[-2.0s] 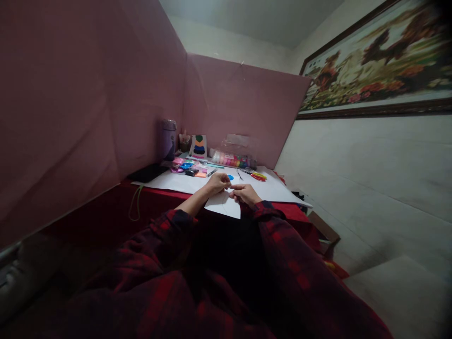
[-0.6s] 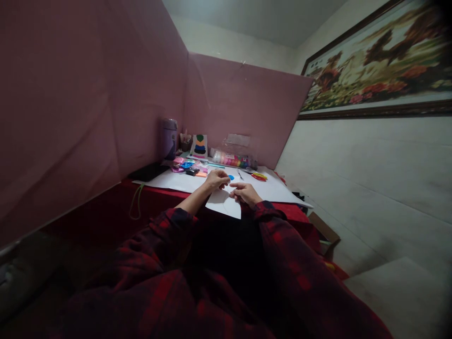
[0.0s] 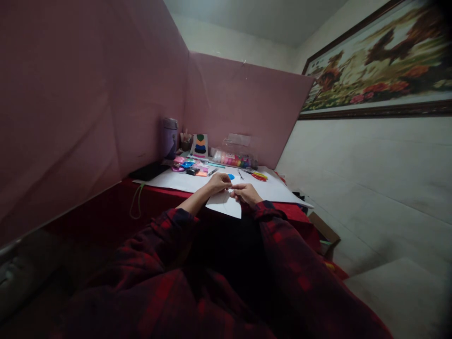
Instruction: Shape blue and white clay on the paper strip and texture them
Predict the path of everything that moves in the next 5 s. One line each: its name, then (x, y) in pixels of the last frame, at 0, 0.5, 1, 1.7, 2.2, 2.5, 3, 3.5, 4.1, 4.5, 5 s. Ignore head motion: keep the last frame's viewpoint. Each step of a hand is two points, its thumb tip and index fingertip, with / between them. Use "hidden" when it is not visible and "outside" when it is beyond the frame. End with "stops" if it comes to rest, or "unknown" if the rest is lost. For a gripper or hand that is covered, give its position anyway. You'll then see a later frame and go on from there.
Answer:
small piece of white clay: (232, 186) (232, 185) (232, 184) (227, 176) (221, 173) (221, 172) (225, 159) (231, 161) (233, 165) stops
left hand: (231, 184)/(230, 184) (231, 183)/(230, 184) (232, 184)/(231, 184) (227, 176)/(226, 177) (223, 168)/(222, 169) (222, 168)/(222, 169) (226, 156)/(224, 161) (231, 159)/(229, 159) (233, 163)/(231, 164) (232, 161)/(230, 166) (235, 160)/(232, 168)
right hand: (229, 186)/(228, 187) (230, 185)/(229, 186) (230, 185)/(229, 186) (237, 182)/(238, 182) unknown

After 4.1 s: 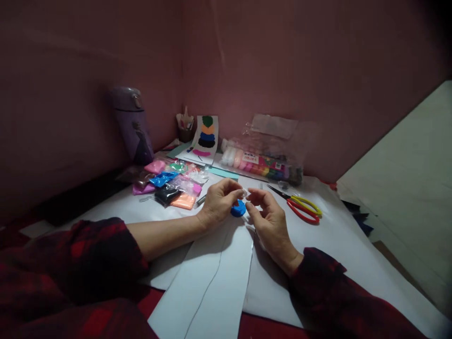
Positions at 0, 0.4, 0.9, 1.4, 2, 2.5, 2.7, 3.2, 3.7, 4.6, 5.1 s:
left hand: (245, 192)/(242, 192) (243, 188)/(239, 196) (249, 191)/(242, 202) (252, 189)/(241, 201) (245, 189)/(239, 202) (246, 190)/(239, 203) (247, 188)/(238, 204) (249, 189)/(241, 207) (244, 190)/(239, 196) (248, 200)/(240, 199) (246, 199)/(241, 199)
right hand: (245, 203)/(246, 193) (239, 200)/(243, 197) (243, 199)/(243, 201) (244, 197)/(246, 196) (240, 199)/(243, 197) (240, 199)/(242, 199) (240, 203)/(242, 200) (244, 202)/(243, 203) (247, 199)/(247, 200) (243, 203)/(242, 201) (243, 201)/(243, 201)

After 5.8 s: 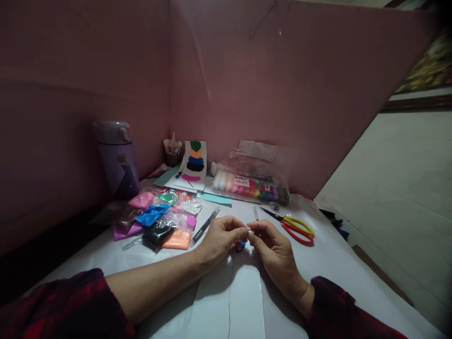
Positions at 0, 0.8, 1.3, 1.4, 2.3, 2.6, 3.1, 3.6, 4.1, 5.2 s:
small piece of white clay: (250, 233) (249, 234) (249, 233) (249, 235) (245, 230) (242, 230) (244, 231) (243, 230) (243, 230) (242, 226)
left hand: (253, 229)/(246, 232) (256, 230)/(245, 233) (253, 227)/(247, 234) (254, 227)/(246, 234) (252, 229)/(244, 233) (249, 227)/(243, 229) (254, 236)/(248, 228) (247, 226)/(243, 227) (245, 222)/(239, 224) (246, 225)/(242, 227)
right hand: (248, 233)/(247, 231) (246, 236)/(245, 233) (250, 232)/(246, 230) (250, 233)/(244, 231) (248, 231)/(249, 234) (248, 234)/(247, 235) (248, 232)/(248, 233) (247, 235)/(238, 230) (247, 237)/(238, 228) (247, 234)/(243, 224)

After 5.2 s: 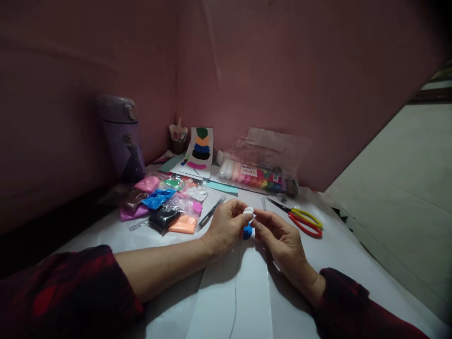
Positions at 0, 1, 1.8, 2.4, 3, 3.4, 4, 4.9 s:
small piece of white clay: (249, 213) (254, 216) (254, 216) (255, 214) (253, 211) (253, 211) (253, 212) (273, 210)
left hand: (254, 212)/(250, 214) (261, 215)/(254, 221) (257, 213)/(251, 220) (255, 207)/(250, 217) (253, 208)/(250, 214) (254, 209)/(250, 214) (251, 208)/(250, 214) (247, 226)/(265, 214)
right hand: (254, 221)/(250, 211) (256, 222)/(254, 215) (254, 223)/(258, 211) (256, 222)/(257, 212) (258, 222)/(252, 222) (259, 226)/(254, 231) (254, 224)/(252, 221) (271, 211)/(273, 208)

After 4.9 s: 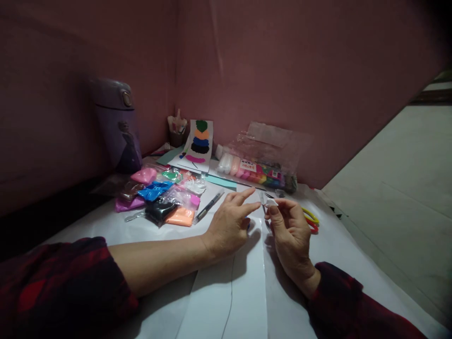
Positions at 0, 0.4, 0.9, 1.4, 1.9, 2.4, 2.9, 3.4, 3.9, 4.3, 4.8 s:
small piece of white clay: (271, 204) (264, 208) (257, 210) (269, 204) (268, 206) (270, 208) (273, 206) (267, 206) (262, 208) (264, 207) (256, 212)
left hand: (244, 221)/(263, 209) (254, 233)/(263, 248) (251, 232)/(265, 247) (247, 228)/(270, 228) (248, 221)/(265, 208) (250, 221)/(265, 207) (245, 226)/(259, 236) (246, 223)/(259, 194) (253, 221)/(254, 193) (250, 214)/(248, 190) (258, 212)/(251, 192)
right hand: (270, 205)/(272, 203) (264, 213)/(265, 210) (260, 212)/(260, 211) (268, 210)/(268, 209) (270, 210)/(270, 210) (273, 210)/(273, 208) (273, 208)/(274, 204) (269, 210)/(269, 209) (262, 211)/(265, 210) (267, 210)/(268, 209) (257, 213)/(256, 210)

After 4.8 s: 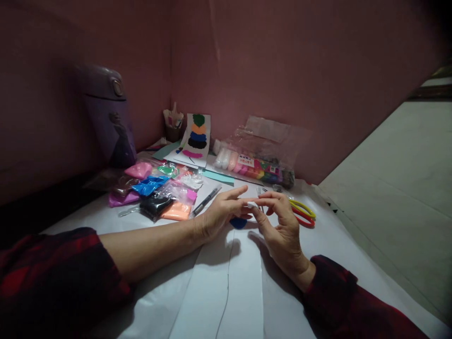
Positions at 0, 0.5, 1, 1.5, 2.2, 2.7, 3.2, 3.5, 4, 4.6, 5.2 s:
small piece of white clay: (252, 205) (252, 203) (245, 191) (242, 196) (237, 189) (240, 192) (240, 194) (244, 196) (249, 202) (242, 195) (242, 198)
left hand: (253, 205)/(247, 186) (258, 206)/(262, 198) (247, 191)/(245, 193) (243, 194)/(243, 194) (238, 190)/(237, 189) (240, 193)/(241, 193) (242, 192)/(241, 193) (245, 196)/(244, 197) (246, 202)/(252, 202) (244, 196)/(244, 198) (243, 198)/(244, 200)
right hand: (253, 206)/(252, 204) (254, 208)/(253, 205) (247, 217)/(239, 211) (247, 220)/(239, 215) (251, 220)/(240, 213) (252, 220)/(240, 214) (250, 215)/(257, 213) (252, 210)/(250, 209) (253, 209)/(246, 207) (254, 210)/(245, 201) (256, 207)/(253, 194)

